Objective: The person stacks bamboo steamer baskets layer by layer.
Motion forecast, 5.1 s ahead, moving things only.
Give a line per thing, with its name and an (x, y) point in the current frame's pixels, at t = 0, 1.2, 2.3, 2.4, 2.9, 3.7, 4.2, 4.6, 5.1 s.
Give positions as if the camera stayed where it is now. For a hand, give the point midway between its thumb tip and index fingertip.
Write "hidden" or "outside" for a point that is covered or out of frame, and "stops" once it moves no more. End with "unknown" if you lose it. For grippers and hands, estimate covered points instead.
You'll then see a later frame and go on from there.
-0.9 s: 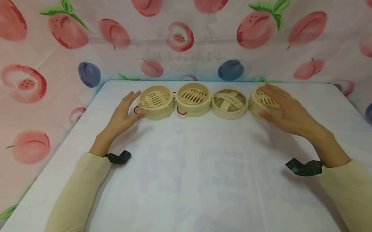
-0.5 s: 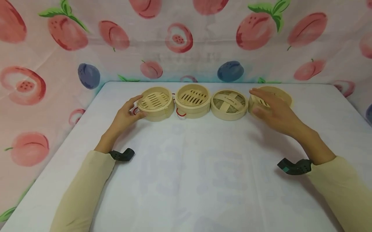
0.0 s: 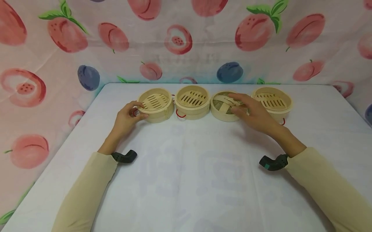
bamboo steamer basket with red handles: (156, 104) (157, 100) (188, 108) (190, 111) (194, 123) (197, 133) stops
left hand: (147, 111) (143, 106) (171, 114) (173, 116) (177, 129) (181, 137) stops
right hand: (231, 103) (194, 97) (205, 106) (207, 109) (212, 125) (215, 136) stops

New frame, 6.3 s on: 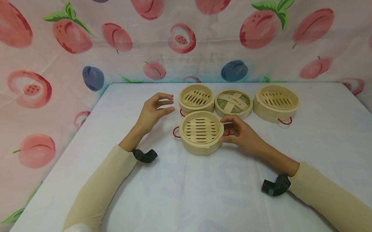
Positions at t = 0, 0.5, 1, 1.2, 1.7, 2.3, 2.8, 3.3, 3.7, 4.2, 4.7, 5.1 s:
bamboo steamer basket with red handles: (201, 132) (201, 132) (201, 132) (201, 132) (202, 133) (202, 132) (202, 132) (201, 132) (201, 133) (202, 137) (202, 140) (202, 142)
bamboo steamer basket with red handles: (196, 99) (197, 99) (196, 99) (195, 100) (194, 100) (182, 92) (181, 91) (184, 97) (184, 104) (190, 110) (194, 114) (196, 116)
left hand: (175, 104) (183, 103) (185, 105) (185, 105) (183, 106) (172, 98) (170, 98) (171, 105) (171, 111) (175, 117) (179, 120) (180, 122)

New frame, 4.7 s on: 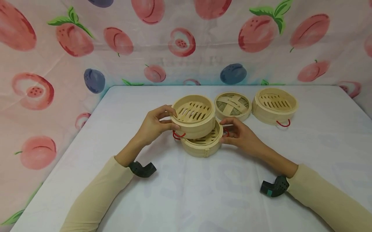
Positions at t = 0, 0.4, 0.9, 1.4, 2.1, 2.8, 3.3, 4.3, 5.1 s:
bamboo steamer basket with red handles: (202, 142) (202, 144) (202, 145) (201, 148) stops
bamboo steamer basket with red handles: (194, 116) (195, 117) (198, 120) (200, 122) (201, 124) stops
left hand: (178, 122) (180, 123) (181, 125) (183, 127) (184, 129) (185, 125) (190, 132) (186, 131) (184, 128)
right hand: (221, 132) (221, 132) (221, 129) (221, 125) stops

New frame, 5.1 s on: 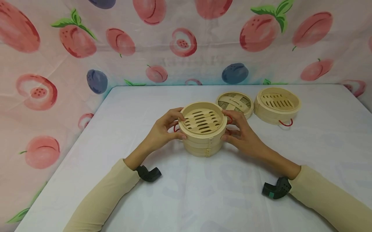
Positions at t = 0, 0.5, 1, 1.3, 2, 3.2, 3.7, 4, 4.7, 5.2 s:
right hand: (223, 125) (223, 126) (223, 126) (223, 126) (231, 116) (289, 100) (287, 109) (287, 112) (287, 110) (289, 105)

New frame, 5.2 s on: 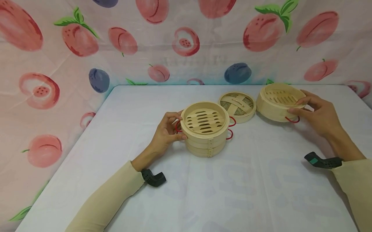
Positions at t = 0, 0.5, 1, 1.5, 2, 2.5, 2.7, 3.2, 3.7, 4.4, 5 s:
bamboo steamer basket with red handles: (205, 124) (205, 124) (205, 125) (205, 124) (205, 125) (205, 125) (205, 125) (205, 126) (204, 129) (204, 135) (205, 138)
bamboo steamer basket with red handles: (281, 102) (280, 96) (268, 93) (263, 87) (246, 86) (237, 90) (232, 91) (225, 95) (220, 99) (212, 104) (209, 108)
right hand: (293, 106) (291, 99) (281, 98) (274, 93) (261, 91) (250, 95) (246, 96) (240, 100) (236, 103) (230, 108) (227, 112)

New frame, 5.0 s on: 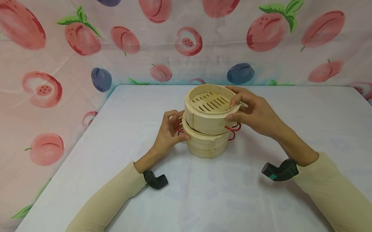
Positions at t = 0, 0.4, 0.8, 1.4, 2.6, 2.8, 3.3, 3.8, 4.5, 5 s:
left hand: (185, 125) (184, 122) (183, 120) (184, 120) (184, 119) (183, 118) (183, 118) (183, 119) (183, 123) (183, 123)
right hand: (230, 113) (229, 116) (228, 116) (227, 116) (231, 109) (232, 107) stops

